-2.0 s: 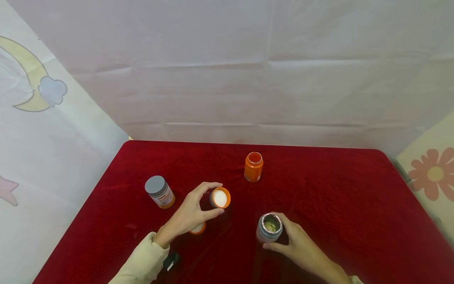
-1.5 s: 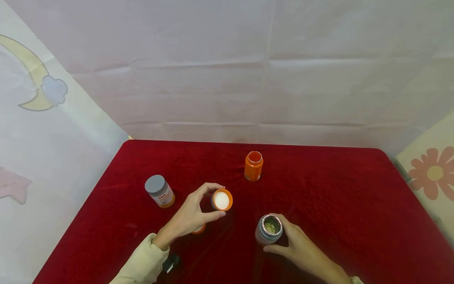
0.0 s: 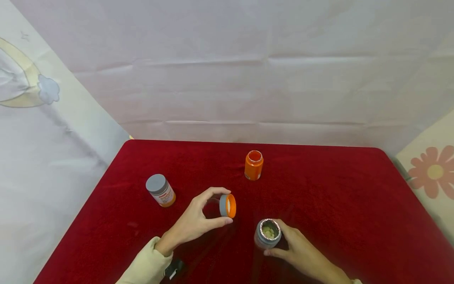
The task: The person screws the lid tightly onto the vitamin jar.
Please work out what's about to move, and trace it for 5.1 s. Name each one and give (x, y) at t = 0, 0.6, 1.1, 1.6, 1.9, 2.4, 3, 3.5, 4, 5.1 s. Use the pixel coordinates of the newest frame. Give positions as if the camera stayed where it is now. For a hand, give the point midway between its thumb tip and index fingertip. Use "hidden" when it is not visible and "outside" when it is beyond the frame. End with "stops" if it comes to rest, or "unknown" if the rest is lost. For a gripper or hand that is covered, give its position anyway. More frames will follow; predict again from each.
gray lid with orange interior: (228, 206) (231, 209) (235, 214) (242, 219) (247, 223) (254, 233) (258, 236) (261, 240) (263, 237) (266, 238)
gray labeled vitamin jar: (267, 235) (265, 238) (264, 239) (263, 240) (262, 241) (262, 245) stops
left hand: (236, 207) (239, 210) (244, 215) (248, 222) (255, 225) (264, 237) (267, 241) (269, 246) (272, 242) (277, 243)
right hand: (267, 240) (265, 243) (265, 244) (264, 246) (262, 247) (261, 246) (261, 246) (262, 247) stops

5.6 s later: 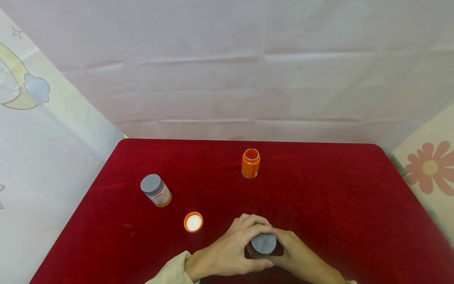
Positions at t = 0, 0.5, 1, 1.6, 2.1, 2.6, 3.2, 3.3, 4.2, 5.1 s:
left hand: (280, 252) (272, 244) (276, 248) (276, 245) (273, 245) (280, 249) (274, 243) stops

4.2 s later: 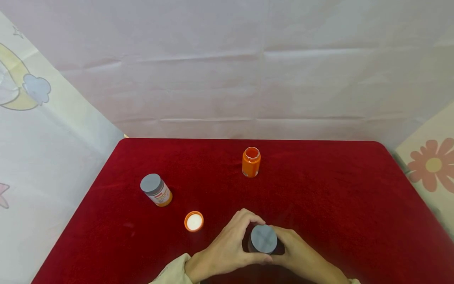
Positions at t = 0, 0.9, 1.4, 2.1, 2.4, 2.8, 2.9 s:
gray lid with orange interior: (264, 238) (264, 238) (262, 233) (239, 201) (223, 185) (212, 176) (209, 173)
gray labeled vitamin jar: (260, 247) (261, 246) (260, 243) (241, 213) (225, 196) (216, 187) (213, 185)
left hand: (274, 244) (274, 243) (272, 237) (249, 203) (232, 187) (221, 176) (218, 173)
right hand: (262, 248) (262, 250) (260, 245) (263, 219) (265, 208) (265, 198) (265, 195)

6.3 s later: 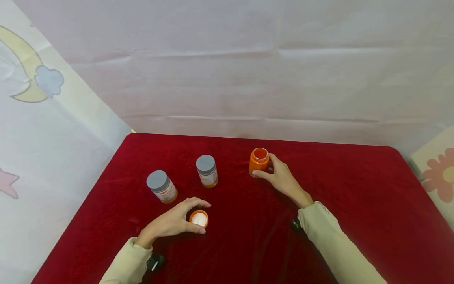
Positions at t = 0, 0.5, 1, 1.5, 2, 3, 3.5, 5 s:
orange lid: (199, 219) (199, 221) (198, 220) (202, 213) (207, 208) (212, 206) (215, 207) (219, 208)
orange vitamin jar: (259, 162) (259, 161) (259, 162) (261, 164) (263, 170) (268, 191) (268, 205) (269, 226)
left hand: (212, 220) (210, 226) (208, 225) (212, 217) (217, 210) (222, 208) (224, 209) (227, 211)
right hand: (262, 163) (263, 163) (262, 164) (265, 166) (264, 173) (268, 194) (268, 209) (268, 230)

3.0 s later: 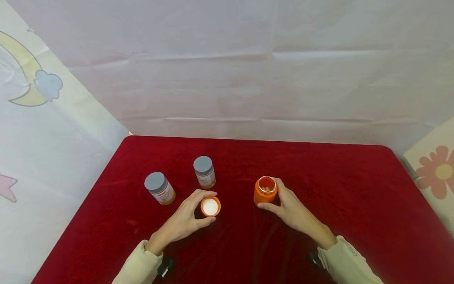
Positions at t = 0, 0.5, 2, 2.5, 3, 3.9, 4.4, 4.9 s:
orange lid: (210, 207) (213, 208) (217, 209) (221, 213) (225, 216) (237, 221) (242, 225) (250, 229)
orange vitamin jar: (265, 191) (265, 205) (266, 226) (266, 229) (266, 231) (264, 235) (263, 237) (263, 240)
left hand: (220, 208) (221, 209) (224, 212) (230, 215) (231, 219) (246, 225) (250, 228) (259, 233)
right hand: (265, 194) (266, 209) (265, 229) (265, 233) (264, 235) (263, 239) (260, 241) (258, 242)

